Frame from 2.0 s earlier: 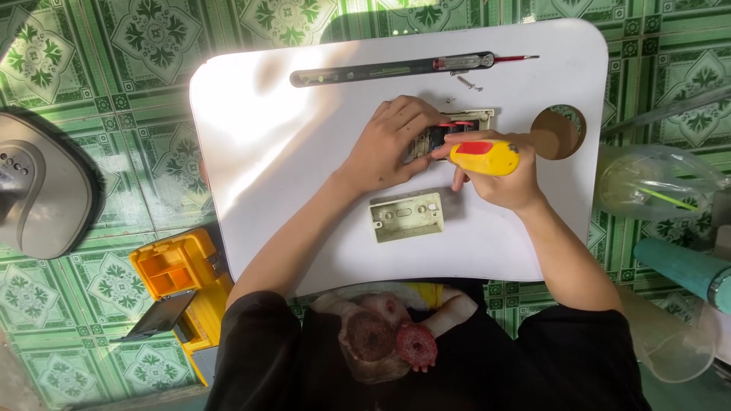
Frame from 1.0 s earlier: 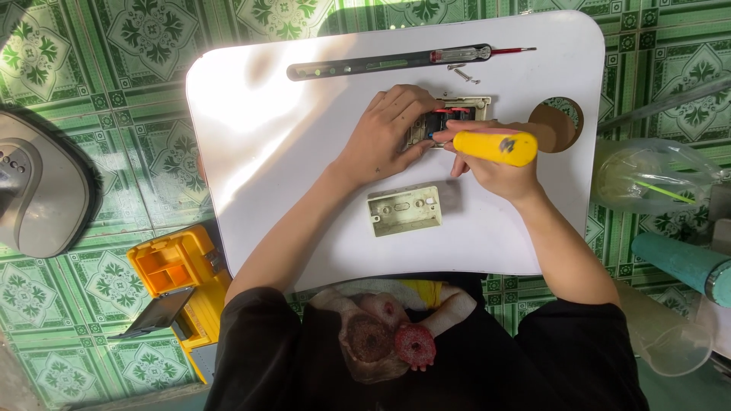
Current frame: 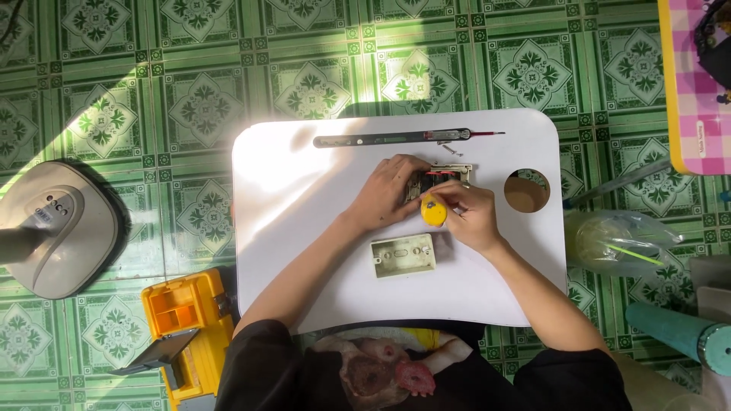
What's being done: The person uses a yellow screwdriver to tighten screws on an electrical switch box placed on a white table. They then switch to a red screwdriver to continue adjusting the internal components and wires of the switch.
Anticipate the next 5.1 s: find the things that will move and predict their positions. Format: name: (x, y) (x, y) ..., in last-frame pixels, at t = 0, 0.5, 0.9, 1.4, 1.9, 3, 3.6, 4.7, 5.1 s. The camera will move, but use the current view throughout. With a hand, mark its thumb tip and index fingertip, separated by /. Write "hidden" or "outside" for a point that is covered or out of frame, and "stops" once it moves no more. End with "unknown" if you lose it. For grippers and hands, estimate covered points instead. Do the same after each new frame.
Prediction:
yellow and red screwdriver: (433, 209) (452, 198) (449, 190) (452, 186) (447, 197) (477, 196) (467, 219) (479, 191) (496, 179)
left hand: (429, 197)/(429, 170) (430, 197)/(431, 184) (432, 199)/(430, 188) (434, 194)/(428, 186) (439, 192)/(431, 182) (433, 193)/(429, 187) stops
right hand: (431, 195)/(429, 199) (433, 195)/(431, 197) (433, 196)/(431, 201) (438, 193)/(438, 206) (433, 193)/(431, 194) (443, 196)/(441, 194) (432, 213)/(437, 199) (441, 199)/(441, 187) (451, 200)/(452, 191)

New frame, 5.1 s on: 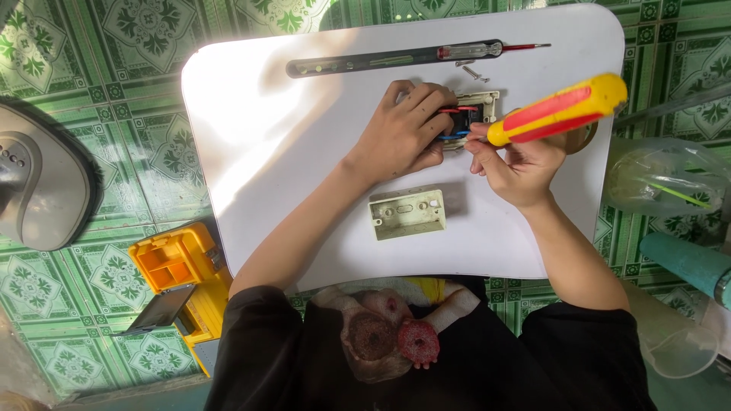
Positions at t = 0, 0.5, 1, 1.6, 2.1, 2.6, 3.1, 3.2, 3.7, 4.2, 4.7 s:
yellow and red screwdriver: (535, 120) (531, 113) (510, 148) (526, 164) (529, 156) (542, 156) (515, 132) (516, 130) (618, 92) (581, 68) (566, 90)
left hand: (446, 137)/(442, 131) (445, 133)/(439, 128) (450, 139)/(440, 132) (443, 135)/(435, 127) (445, 135)/(439, 126) (442, 140)/(452, 109) (445, 141)/(456, 104) (445, 141)/(455, 103) (447, 148)/(459, 110) (461, 161)/(457, 115) (461, 167)/(477, 107)
right hand: (471, 147)/(474, 136) (471, 144)/(472, 132) (453, 152)/(462, 144) (461, 152)/(471, 146) (461, 151)/(473, 144) (470, 137)/(484, 130) (457, 127)/(471, 121) (457, 126)/(471, 121) (520, 92)/(530, 94) (507, 75)/(516, 80) (494, 86)/(507, 86)

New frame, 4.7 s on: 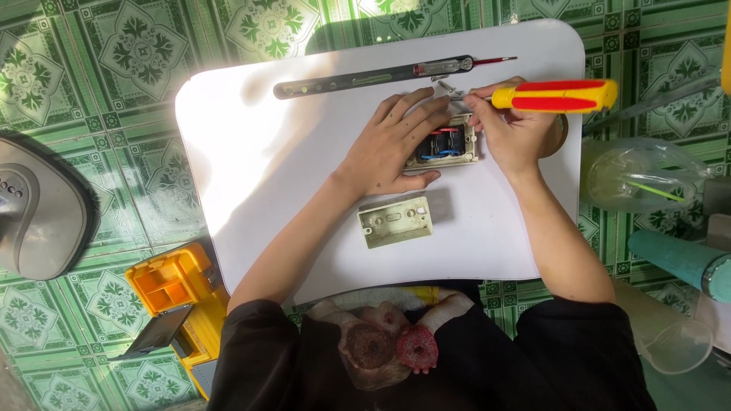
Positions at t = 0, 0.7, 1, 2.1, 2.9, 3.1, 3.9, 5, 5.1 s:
yellow and red screwdriver: (532, 97) (567, 99) (556, 120) (493, 140) (569, 108) (568, 102) (571, 75) (481, 176) (479, 177)
switch plate with red and blue wires: (437, 142) (437, 142) (437, 144) (434, 143) (437, 146) (437, 145) (440, 141) (373, 162) (373, 162)
left hand: (440, 172)/(452, 116) (441, 181)/(449, 113) (437, 173)/(442, 120) (430, 159)/(437, 119) (426, 165)/(444, 116) (427, 166)/(443, 115) (436, 160)/(446, 117) (353, 304)/(326, 245) (351, 301)/(333, 246)
right hand: (467, 96)/(478, 96) (490, 100)/(501, 101) (474, 127)/(488, 116) (445, 149)/(453, 132) (509, 123)/(518, 109) (507, 123)/(517, 107) (533, 116)/(530, 91) (476, 181)/(492, 167) (474, 180)/(494, 167)

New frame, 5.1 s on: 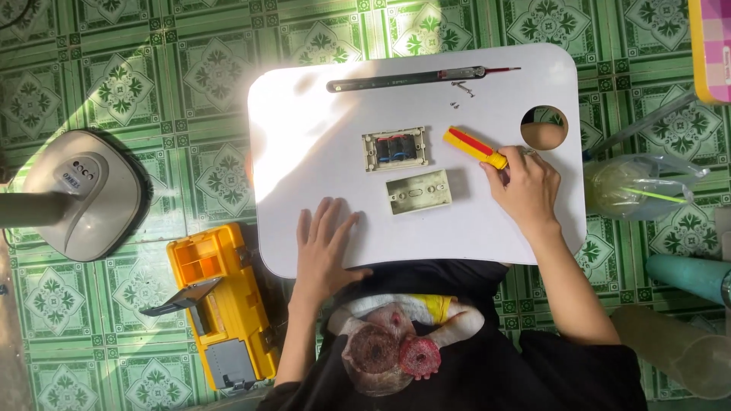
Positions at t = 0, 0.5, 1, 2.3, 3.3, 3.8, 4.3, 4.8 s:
yellow and red screwdriver: (489, 155) (489, 150) (494, 146) (478, 144) stops
clear and red tester screwdriver: (476, 72) (476, 72) (476, 72) (469, 69) (510, 56) stops
left hand: (369, 274)/(358, 213) (372, 268)/(367, 217) (380, 256)/(367, 215) (375, 76)/(388, 86) (454, 92)/(480, 84) (452, 94)/(459, 101) (455, 95)/(462, 101) (465, 93)/(469, 93)
right hand: (485, 166)/(502, 154) (478, 157)/(498, 148) (490, 153)/(506, 145) (488, 66)/(476, 56) (521, 59)/(513, 47) (520, 56)/(514, 45) stops

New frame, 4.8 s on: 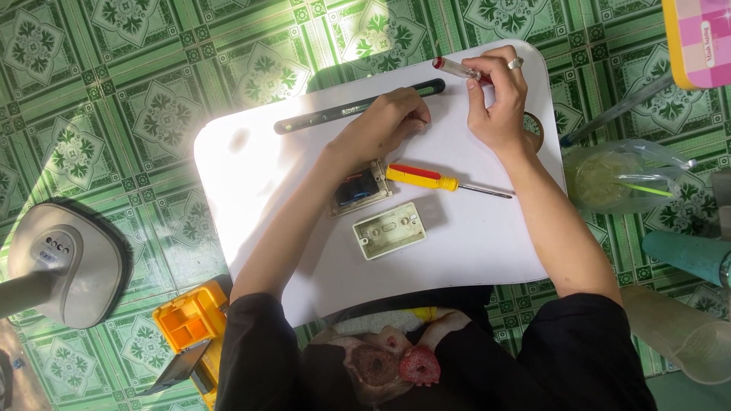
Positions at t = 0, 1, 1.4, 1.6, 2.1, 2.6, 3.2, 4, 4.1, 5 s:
yellow and red screwdriver: (442, 182) (442, 182) (442, 182) (442, 182) (428, 188) (434, 192) stops
switch plate with red and blue wires: (359, 187) (359, 187) (359, 187) (351, 184) (343, 152) (379, 127) (383, 127) (380, 124) (380, 124) (373, 123)
clear and red tester screwdriver: (468, 73) (475, 74) (480, 68) (473, 64) (422, 168) (453, 97) (457, 111) (456, 119) (455, 119) (449, 126)
left hand: (420, 123)/(424, 123) (398, 223)/(393, 231) (389, 236)/(385, 241) (352, 205)/(346, 171) (350, 175)/(339, 136) (399, 148)/(390, 104) (399, 155)/(377, 138) (400, 147)/(383, 137) (399, 146)/(383, 137) (393, 144)/(376, 134)
right hand: (474, 76)/(468, 65) (472, 78)/(477, 78) (478, 75)/(483, 71) (473, 73)/(470, 62) (416, 173)/(408, 163) (452, 93)/(459, 85) (462, 106)/(495, 72) (457, 117)/(493, 81) (456, 119)/(492, 84) (448, 127)/(481, 96)

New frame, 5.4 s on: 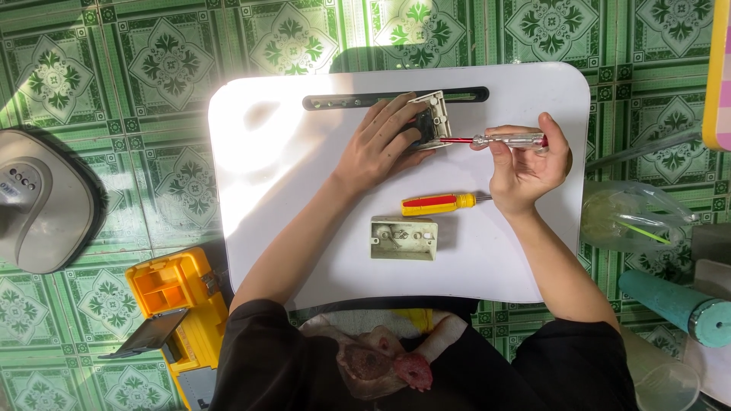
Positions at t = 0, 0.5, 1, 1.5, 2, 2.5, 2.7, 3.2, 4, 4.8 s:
switch plate with red and blue wires: (421, 122) (422, 123) (420, 121) (420, 120) (419, 124) (422, 129) (421, 129) (415, 129) (405, 128) (408, 126)
clear and red tester screwdriver: (493, 140) (495, 142) (494, 133) (495, 129) (495, 124) (496, 133) (495, 130) (491, 124) (473, 140) (454, 147)
left hand: (433, 147)/(418, 137) (434, 148)/(419, 138) (434, 144)/(415, 132) (434, 144)/(414, 130) (437, 147)/(418, 134) (437, 153)/(417, 136) (437, 156)/(418, 134) (437, 155)/(420, 134) (425, 152)/(415, 128) (414, 138)/(413, 133)
right hand: (491, 142)/(538, 116) (510, 143)/(558, 111) (510, 135)/(560, 101) (513, 130)/(549, 95) (517, 112)/(508, 104) (511, 119)/(513, 97) (502, 125)/(517, 90) (489, 126)/(513, 86) (487, 144)/(469, 134) (449, 137)/(445, 139)

